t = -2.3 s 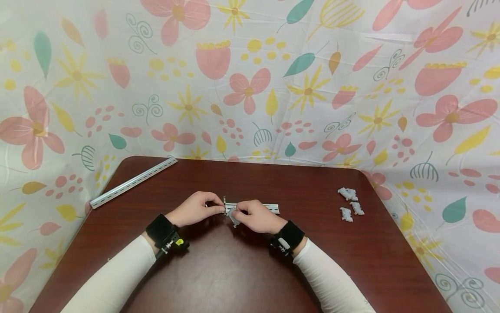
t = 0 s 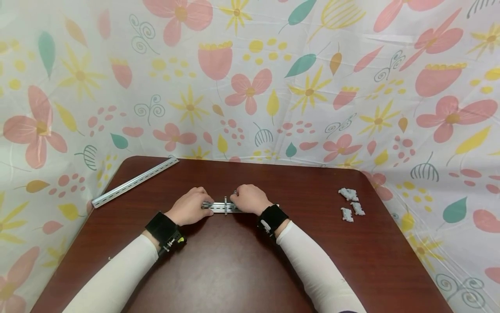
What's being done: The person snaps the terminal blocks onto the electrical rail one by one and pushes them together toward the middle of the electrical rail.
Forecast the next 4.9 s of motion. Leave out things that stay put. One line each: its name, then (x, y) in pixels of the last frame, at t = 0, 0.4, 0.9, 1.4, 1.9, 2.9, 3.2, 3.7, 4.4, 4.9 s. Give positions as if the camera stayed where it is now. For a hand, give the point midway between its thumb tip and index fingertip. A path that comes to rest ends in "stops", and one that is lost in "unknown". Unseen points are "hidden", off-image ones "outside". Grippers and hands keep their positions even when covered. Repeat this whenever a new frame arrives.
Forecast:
right hand: (245, 200) (243, 202) (242, 207) (241, 209) (241, 209) (241, 213) (242, 213) (242, 211) (270, 194) (306, 186)

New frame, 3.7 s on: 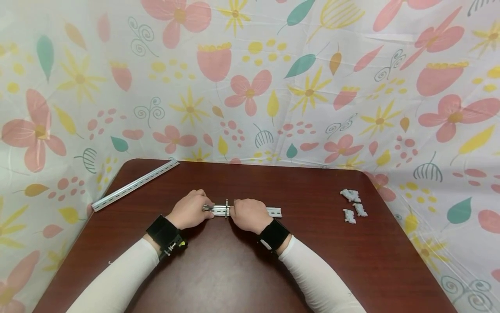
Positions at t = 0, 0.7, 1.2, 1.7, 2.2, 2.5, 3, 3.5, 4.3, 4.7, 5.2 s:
gray terminal block: (345, 194) (345, 194) (345, 194) (345, 194) (345, 194) (345, 193) (343, 193) (343, 193) (338, 187) (330, 184) (317, 181)
right hand: (243, 213) (270, 196) (307, 187) (340, 186) (355, 193) (358, 196) (357, 199) (358, 199) (348, 196) (340, 192) (329, 185)

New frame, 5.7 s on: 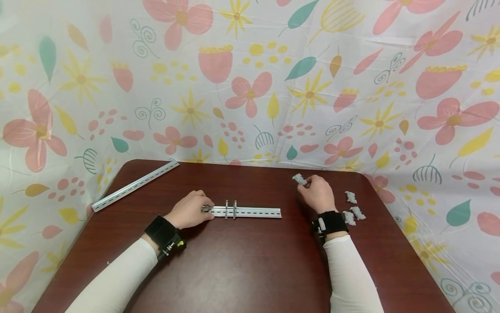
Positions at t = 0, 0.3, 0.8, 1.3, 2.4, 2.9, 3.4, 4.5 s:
gray terminal block: (300, 180) (284, 180) (267, 182) (251, 191) (232, 206) (230, 208) (230, 210) (231, 216)
left hand: (222, 212) (222, 211) (223, 207) (227, 200) (232, 206) (231, 211) (230, 213) (234, 219)
right hand: (311, 184) (295, 185) (279, 188) (263, 197) (244, 211) (242, 213) (241, 214) (240, 226)

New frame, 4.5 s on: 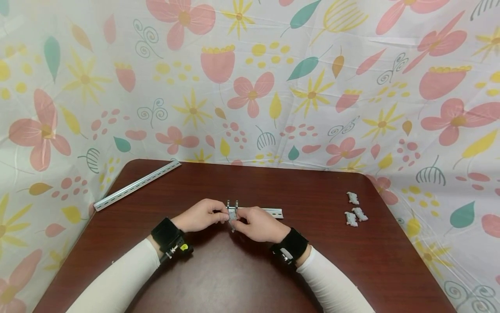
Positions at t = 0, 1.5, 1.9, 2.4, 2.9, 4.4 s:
gray terminal block: (233, 217) (243, 210) (247, 205) (248, 201) (247, 199) (246, 203)
left hand: (235, 219) (229, 211) (226, 211) stops
right hand: (241, 226) (254, 215) (259, 210) (259, 208) (256, 208) (255, 214)

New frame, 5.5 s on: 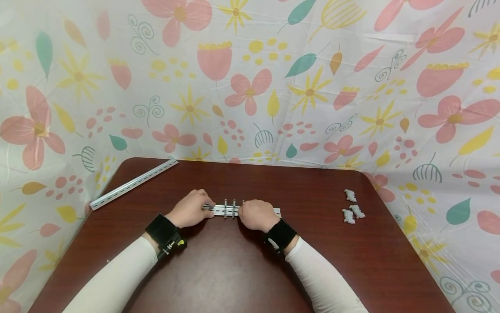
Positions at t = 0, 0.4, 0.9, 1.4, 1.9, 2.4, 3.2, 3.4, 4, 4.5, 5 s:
gray terminal block: (243, 203) (244, 204) (243, 208) (243, 208) (244, 209) (240, 209) (236, 209) stops
left hand: (222, 211) (222, 211) (223, 207) (227, 209) (231, 207) (235, 210) (235, 211) (235, 210) (235, 211) (229, 215) (215, 211)

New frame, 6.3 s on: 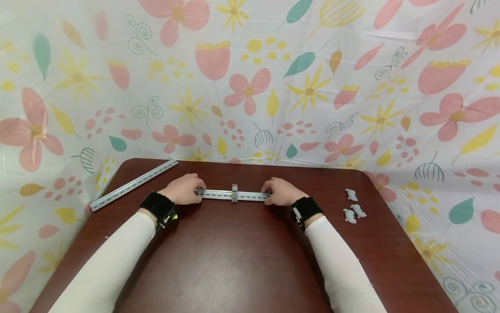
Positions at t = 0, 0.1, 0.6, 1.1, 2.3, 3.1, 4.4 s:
slotted metal rail: (234, 196) (235, 192) (236, 180) (237, 174) stops
gray terminal block: (233, 193) (234, 190) (235, 177) (236, 172) stops
gray terminal block: (234, 193) (235, 190) (237, 177) (238, 172) stops
gray terminal block: (237, 193) (237, 190) (239, 177) (239, 172) stops
left hand: (209, 194) (211, 191) (215, 180) (215, 172) (204, 168) (153, 174) (127, 200)
right hand: (271, 198) (272, 195) (271, 181) (270, 176) (271, 173) (243, 167) (196, 182)

